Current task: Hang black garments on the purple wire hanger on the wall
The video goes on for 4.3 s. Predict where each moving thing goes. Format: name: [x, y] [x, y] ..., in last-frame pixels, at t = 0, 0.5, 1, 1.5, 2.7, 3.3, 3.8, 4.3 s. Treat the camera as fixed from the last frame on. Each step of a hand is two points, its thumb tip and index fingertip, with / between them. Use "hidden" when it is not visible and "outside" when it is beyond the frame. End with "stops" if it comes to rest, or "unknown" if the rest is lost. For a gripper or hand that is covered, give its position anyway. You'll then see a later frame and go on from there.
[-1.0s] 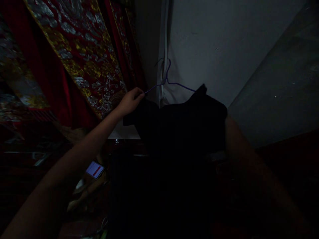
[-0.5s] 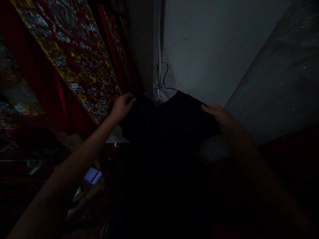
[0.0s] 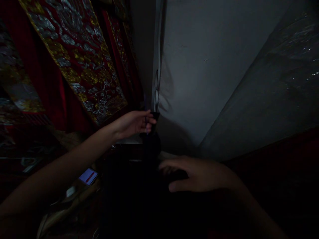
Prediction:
black dress: [150, 169] [147, 158] [146, 164] [143, 167] [154, 165] [150, 165] [151, 164] [148, 174]
purple wire hanger: [152, 110] [149, 95] [156, 106] stops
left hand: [153, 112]/[156, 120] [154, 88]/[149, 91] [159, 98]/[156, 102] [158, 100]/[156, 103] [155, 164]/[156, 165] [157, 119]/[159, 118] [159, 118]/[158, 121] [121, 138]/[124, 142]
right hand: [172, 186]/[160, 167] [146, 174]/[139, 172] [149, 156]/[145, 163] [153, 153]/[152, 160] [162, 126]/[160, 133] [160, 118]/[157, 126] [160, 121]/[157, 127] [154, 152]/[152, 159]

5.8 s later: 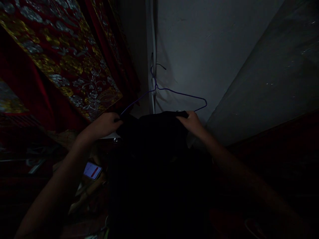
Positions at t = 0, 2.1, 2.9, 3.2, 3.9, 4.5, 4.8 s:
black dress: [157, 169] [158, 150] [140, 170] [160, 152] [157, 152] [153, 153] [151, 155]
purple wire hanger: [159, 96] [153, 91] [144, 122] [178, 84] [159, 85] stops
left hand: [124, 120]/[120, 125] [135, 89]/[136, 89] [168, 114]/[173, 106] [129, 116]/[138, 120] [139, 139]/[138, 139] [148, 145]/[150, 144] [139, 143]/[127, 136]
right hand: [176, 117]/[180, 120] [210, 86]/[186, 92] [176, 117]/[174, 121] [210, 99]/[207, 104] [196, 124]/[199, 122] [157, 144]/[158, 154] [161, 146]/[161, 153]

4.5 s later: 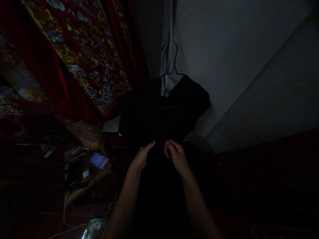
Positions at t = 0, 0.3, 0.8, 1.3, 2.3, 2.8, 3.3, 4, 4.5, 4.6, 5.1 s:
black dress: [160, 149] [159, 151] [166, 152] [166, 152] [163, 168] [163, 178] [158, 167] [167, 164] [170, 155] [171, 151] [167, 150]
purple wire hanger: [173, 81] [173, 81] [173, 81] [173, 81] [173, 81] [173, 81] [173, 81] [180, 81] [170, 79] stops
left hand: [157, 141]/[157, 140] [146, 138]/[135, 131] [165, 147]/[167, 148] [163, 115]/[166, 107] [147, 131]/[146, 132] [165, 133]/[168, 130] [151, 140]/[147, 145] [151, 94]/[154, 90] [142, 83]/[144, 85] [145, 81]/[147, 83] [147, 82]/[146, 81]
right hand: [166, 141]/[166, 150] [169, 143]/[169, 150] [170, 127]/[168, 135] [176, 90]/[173, 102] [173, 135]/[172, 144] [165, 144]/[164, 138] [173, 104]/[173, 105] [188, 107]/[187, 109] [222, 82]/[214, 91] unknown

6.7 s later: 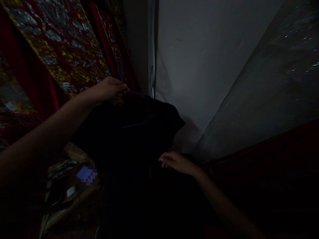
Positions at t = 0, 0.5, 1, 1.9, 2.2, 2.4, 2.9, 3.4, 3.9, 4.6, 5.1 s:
black dress: [140, 163] [145, 156] [151, 157] [154, 153] [154, 152] [154, 151] [153, 151] [154, 154] [154, 154] [149, 157] [151, 154]
purple wire hanger: hidden [145, 87] [147, 90] [152, 95] stops
right hand: [159, 159]/[159, 164] [149, 150]/[150, 158] [154, 130]/[155, 146] [151, 153]/[150, 161] [154, 153]/[153, 158] [156, 152]/[155, 153] [155, 156]/[153, 158] [154, 152]/[156, 152] [155, 152]/[155, 157] [161, 104]/[160, 110] [158, 110]/[159, 115]

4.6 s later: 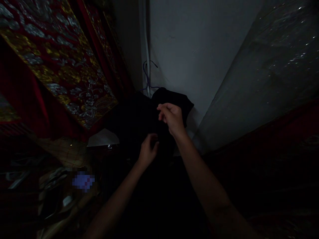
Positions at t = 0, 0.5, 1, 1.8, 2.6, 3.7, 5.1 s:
black dress: [150, 156] [151, 153] [147, 159] [154, 180] [149, 169] [157, 157] [148, 156]
purple wire hanger: [149, 93] [149, 93] [149, 93] [149, 93] [153, 95] [147, 92] [161, 98]
left hand: [157, 140]/[157, 135] [150, 102]/[151, 102] [118, 135]/[121, 137] [151, 143]/[153, 137] [126, 123]/[123, 129] [128, 93]/[131, 93] [133, 121]/[137, 117]
right hand: [158, 102]/[157, 109] [155, 109]/[156, 114] [160, 141]/[159, 145] [156, 143]/[153, 142] [164, 113]/[170, 119] unknown

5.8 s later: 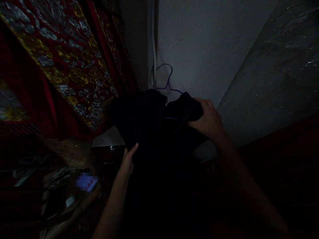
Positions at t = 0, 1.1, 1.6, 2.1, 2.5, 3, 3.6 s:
black dress: [157, 159] [155, 159] [155, 161] [159, 163] [160, 161] [154, 163] [153, 165]
purple wire hanger: [167, 96] [160, 96] stops
left hand: [138, 143]/[135, 140] [149, 157]/[155, 159] [141, 156]/[128, 148] [159, 156]/[161, 157] [161, 151]/[162, 142] [157, 107]/[158, 108] [128, 137]/[129, 138]
right hand: [185, 120]/[191, 100] [162, 150]/[161, 156] [164, 153]/[164, 160] [163, 140]/[163, 146] [160, 107]/[160, 116] [158, 114]/[158, 122] [166, 143]/[165, 150]

